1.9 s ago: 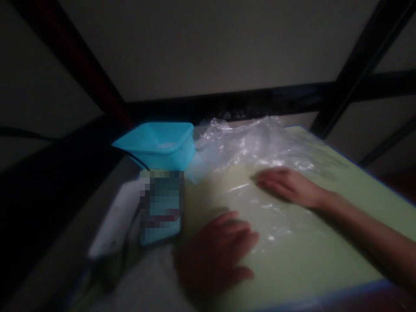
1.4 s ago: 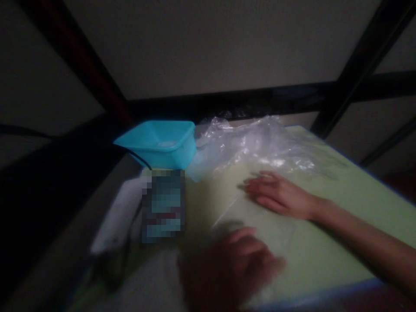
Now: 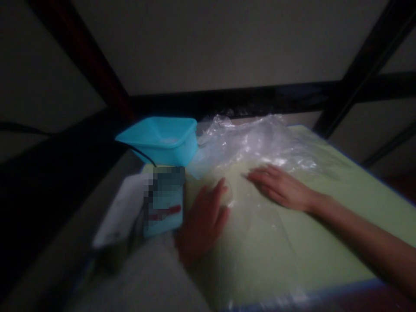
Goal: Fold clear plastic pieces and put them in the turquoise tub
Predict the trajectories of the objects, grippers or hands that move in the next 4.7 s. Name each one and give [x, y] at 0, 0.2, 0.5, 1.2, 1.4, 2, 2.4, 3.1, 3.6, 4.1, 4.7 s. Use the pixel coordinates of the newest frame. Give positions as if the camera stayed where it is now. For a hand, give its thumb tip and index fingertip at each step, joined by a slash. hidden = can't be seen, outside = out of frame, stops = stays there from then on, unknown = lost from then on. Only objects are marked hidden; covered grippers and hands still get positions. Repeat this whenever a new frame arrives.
flat clear plastic bag: [259, 234] [258, 234] [257, 236] [262, 234] [261, 234] [265, 236] [268, 237] [264, 242] [265, 243] [266, 245] [264, 251]
left hand: [226, 208]/[227, 182] [225, 206]/[225, 180] [225, 205]/[222, 182] [230, 214]/[233, 191] [248, 245]/[257, 223] [253, 236]/[251, 206] [237, 215]/[231, 190] [265, 264]/[257, 209] [268, 274]/[264, 215] [249, 257]/[257, 206] outside/[302, 285]
right hand: [264, 188]/[247, 178] [272, 183]/[256, 174] [274, 183]/[262, 177] [263, 188]/[250, 180] [262, 187]/[251, 179] [268, 183]/[256, 171] [262, 194]/[249, 169] [258, 206]/[245, 175] [258, 198]/[245, 173] stops

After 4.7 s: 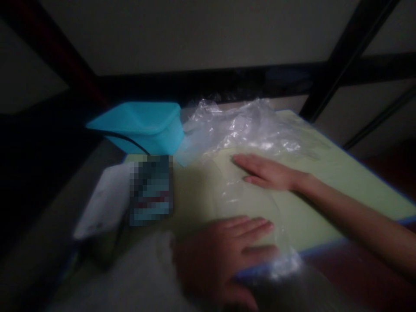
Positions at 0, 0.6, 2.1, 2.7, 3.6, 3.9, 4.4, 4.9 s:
flat clear plastic bag: [250, 227] [251, 231] [252, 236] [254, 241] stops
left hand: outside/[281, 252] [237, 218]/[243, 189] [252, 265]/[251, 206] [263, 302]/[270, 239] outside/[281, 255] outside/[282, 262] [234, 226]/[249, 200] [213, 174]/[232, 195]
right hand: [246, 182]/[232, 160] [256, 201]/[235, 177] [287, 255]/[253, 196] [275, 234]/[243, 218] [279, 254]/[244, 233] [281, 264]/[245, 236] [308, 275]/[273, 223] [290, 254]/[262, 243]

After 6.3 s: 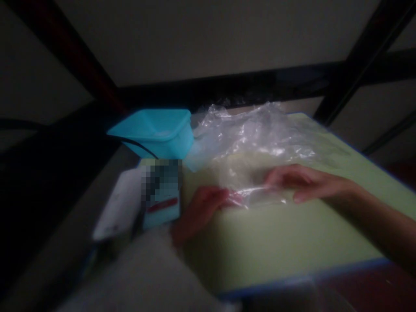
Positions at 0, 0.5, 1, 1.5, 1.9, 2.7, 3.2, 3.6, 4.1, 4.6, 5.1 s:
flat clear plastic bag: [249, 185] [246, 178] [246, 180] [247, 193] [247, 194] [248, 193] [248, 194] [247, 196] [248, 199] stops
left hand: [233, 190]/[242, 201] [230, 185]/[237, 192] [233, 188]/[239, 187] [229, 194]/[238, 196] [230, 194]/[238, 196] [225, 203]/[216, 183] [225, 221]/[219, 181] [228, 222]/[221, 183] [229, 223]/[223, 186] [228, 219]/[221, 181] [231, 219]/[222, 184]
right hand: [293, 204]/[272, 189] [283, 203]/[258, 163] [275, 194]/[258, 157] [277, 195]/[253, 169] [267, 187]/[252, 173] [269, 186]/[258, 177] [272, 193]/[259, 177] [278, 206]/[254, 175] [278, 210]/[250, 176] [280, 205]/[255, 172] [281, 212]/[254, 178]

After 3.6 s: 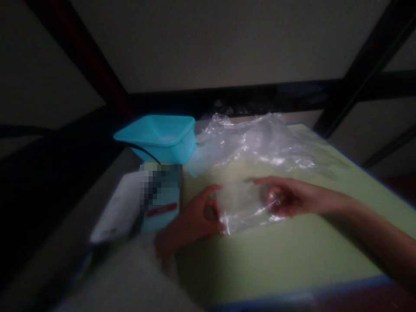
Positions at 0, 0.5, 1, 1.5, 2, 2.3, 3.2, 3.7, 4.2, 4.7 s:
left hand: [227, 230]/[221, 190] [228, 232]/[223, 193] [227, 227]/[221, 188] [229, 227]/[222, 191] [218, 201]/[212, 180] [218, 202]/[211, 174] [243, 228]/[235, 194] [244, 229]/[234, 190] [253, 260]/[255, 217] [240, 229]/[231, 192]
right hand: [278, 216]/[254, 184] [277, 220]/[250, 184] [279, 215]/[255, 180] [281, 222]/[254, 186] [267, 193]/[258, 179] [264, 194]/[256, 178] [252, 225]/[243, 187] [254, 230]/[245, 186] [252, 234]/[243, 191] [255, 225]/[248, 182]

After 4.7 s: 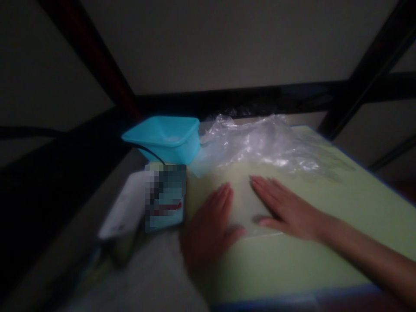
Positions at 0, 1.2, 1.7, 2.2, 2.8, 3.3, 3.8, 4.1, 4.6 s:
left hand: [243, 229]/[235, 193] [242, 244]/[236, 202] [239, 249]/[236, 208] [242, 252]/[240, 210] [240, 250]/[239, 205] [242, 231]/[238, 199] [248, 234]/[240, 196] [246, 236]/[238, 194] [241, 239]/[238, 206]
right hand: [258, 226]/[251, 182] [287, 233]/[293, 241] [284, 230]/[284, 237] [288, 227]/[285, 236] [283, 225]/[292, 233] [278, 223]/[265, 218] [255, 233]/[246, 189] [266, 235]/[254, 187] [287, 233]/[292, 238]

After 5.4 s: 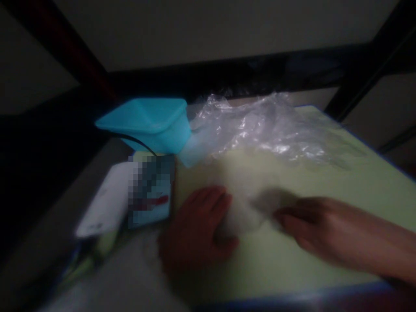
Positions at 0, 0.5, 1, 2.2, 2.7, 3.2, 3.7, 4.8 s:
flat clear plastic bag: [247, 204] [253, 198] [259, 199] [250, 207] [254, 205] [257, 201] [244, 201] [245, 200]
left hand: [231, 239]/[231, 201] [225, 224]/[233, 197] [217, 211]/[229, 207] [219, 210]/[223, 189] [231, 237]/[249, 225] [233, 229]/[243, 215] [217, 202]/[223, 185] [235, 230]/[229, 225]
right hand: [288, 227]/[283, 231] [287, 208]/[282, 211] [295, 186]/[298, 191] [271, 177]/[270, 172] [273, 174]/[271, 166] [277, 175]/[274, 161] [292, 228]/[279, 202] unknown

